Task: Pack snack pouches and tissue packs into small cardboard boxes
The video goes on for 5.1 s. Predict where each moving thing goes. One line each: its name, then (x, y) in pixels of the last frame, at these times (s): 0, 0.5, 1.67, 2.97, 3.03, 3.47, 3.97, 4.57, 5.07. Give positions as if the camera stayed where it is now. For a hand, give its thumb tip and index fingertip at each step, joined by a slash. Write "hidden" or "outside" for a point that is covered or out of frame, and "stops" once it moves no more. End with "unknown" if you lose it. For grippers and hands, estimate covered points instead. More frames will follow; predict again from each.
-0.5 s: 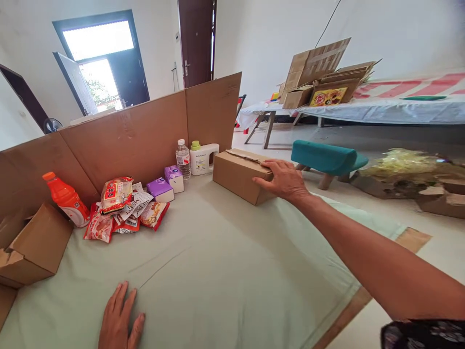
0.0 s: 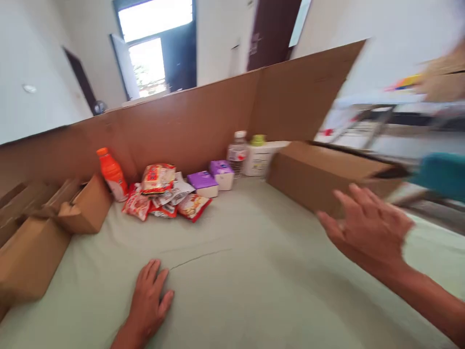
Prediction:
small cardboard box: (86, 207) (91, 207) (158, 281) (143, 296) (142, 299) (150, 324) (146, 324) (144, 314) (148, 308)
red and white rice cracker pouch: (158, 178) (158, 178) (158, 178) (148, 163) (146, 156) (131, 274) (139, 279) (137, 287) (144, 291)
left hand: (168, 291)/(170, 273) (93, 220)/(80, 207) (99, 328)/(111, 315) (83, 342)/(94, 347) (84, 343)/(95, 347) (86, 343)/outside (88, 341)/outside (96, 342)/outside (95, 341)/outside
right hand: (312, 208)/(317, 194) (228, 257)/(219, 243) (203, 253)/(192, 241) (164, 176)/(161, 178) (165, 177)/(161, 176) (152, 265)/(156, 271) (181, 284)/(176, 295) (176, 283)/(153, 289) (154, 304)/(149, 298)

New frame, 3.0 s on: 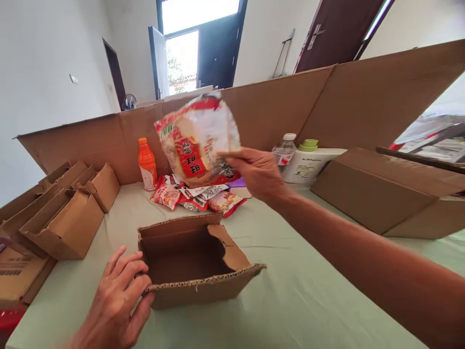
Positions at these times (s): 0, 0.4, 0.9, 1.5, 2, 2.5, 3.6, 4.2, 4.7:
small cardboard box: (193, 264) (198, 289) (193, 289) (189, 281) (195, 276) (192, 281) (194, 277) (198, 272) (250, 281)
red and white rice cracker pouch: (198, 141) (181, 245) (181, 253) (179, 259) (182, 265) (184, 272) hidden hidden hidden
left hand: (144, 285)/(153, 290) (143, 286)/(145, 295) (145, 286)/(147, 297) (150, 289)/(152, 301) (151, 287)/(154, 296) (134, 286)/(145, 288) (145, 272)/(153, 255) (150, 287)/(164, 268) (195, 277)/(217, 263)
right hand: (219, 162)/(213, 161) (214, 232)/(209, 242) (231, 258)/(223, 268) (226, 257)/(199, 259) (196, 274)/(189, 269) (216, 263)/(200, 268) (225, 278)/(200, 260) (238, 314)/(203, 264) (296, 337)/(255, 280)

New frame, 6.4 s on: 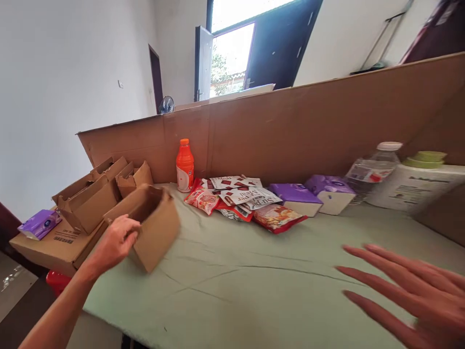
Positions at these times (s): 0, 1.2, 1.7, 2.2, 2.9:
small cardboard box: (145, 226) (211, 268) (225, 276) (260, 293) (260, 293)
purple tissue pack: (331, 193) (336, 179) (340, 189) (352, 216) (257, 266)

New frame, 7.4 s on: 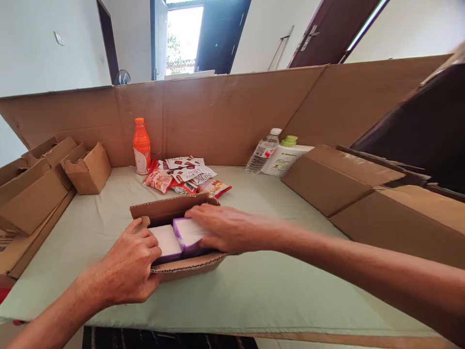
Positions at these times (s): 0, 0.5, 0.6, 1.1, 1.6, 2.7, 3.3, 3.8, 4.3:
small cardboard box: (180, 242) (188, 242) (187, 240) (185, 242) (184, 239) (223, 240) (325, 172) (281, 178) (281, 178)
left hand: (159, 273)/(155, 269) (148, 271)/(163, 244) (144, 271)/(153, 242) (151, 258)/(147, 233) (146, 251)/(155, 243) (191, 232)/(206, 219) (208, 253)/(218, 240) (225, 284)/(223, 266) (101, 172)/(99, 163)
right hand: (205, 240)/(195, 228) (218, 217)/(206, 210) (237, 211)/(224, 206) (237, 253)/(212, 218) (222, 236)/(218, 198) (266, 276)/(232, 236) (309, 166)/(315, 163) unknown

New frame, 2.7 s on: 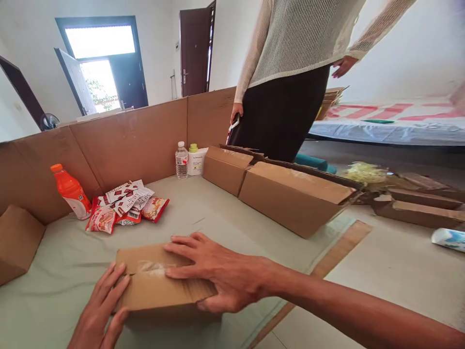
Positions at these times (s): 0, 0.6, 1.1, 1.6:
small cardboard box: (163, 283) (213, 180) (192, 193) (192, 193)
left hand: (130, 293)/(141, 268) (171, 292)/(175, 271) (193, 328)/(186, 303) (15, 256)/(13, 243)
right hand: (205, 311)/(166, 278) (207, 176)/(211, 171) unknown

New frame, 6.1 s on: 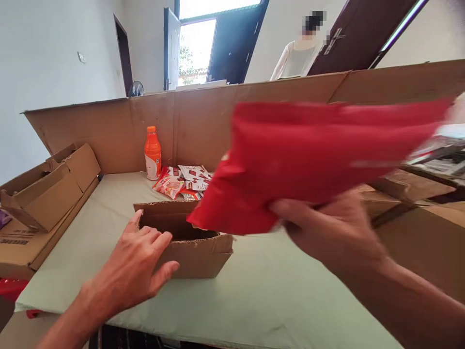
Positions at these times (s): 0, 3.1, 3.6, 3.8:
red snack pouch: (312, 160) (188, 237) stops
left hand: (169, 260)/(169, 250) (151, 253)/(168, 244) (152, 247)/(171, 241) (151, 254)/(171, 246)
right hand: (246, 200)/(243, 194) (250, 234)/(239, 239) unknown

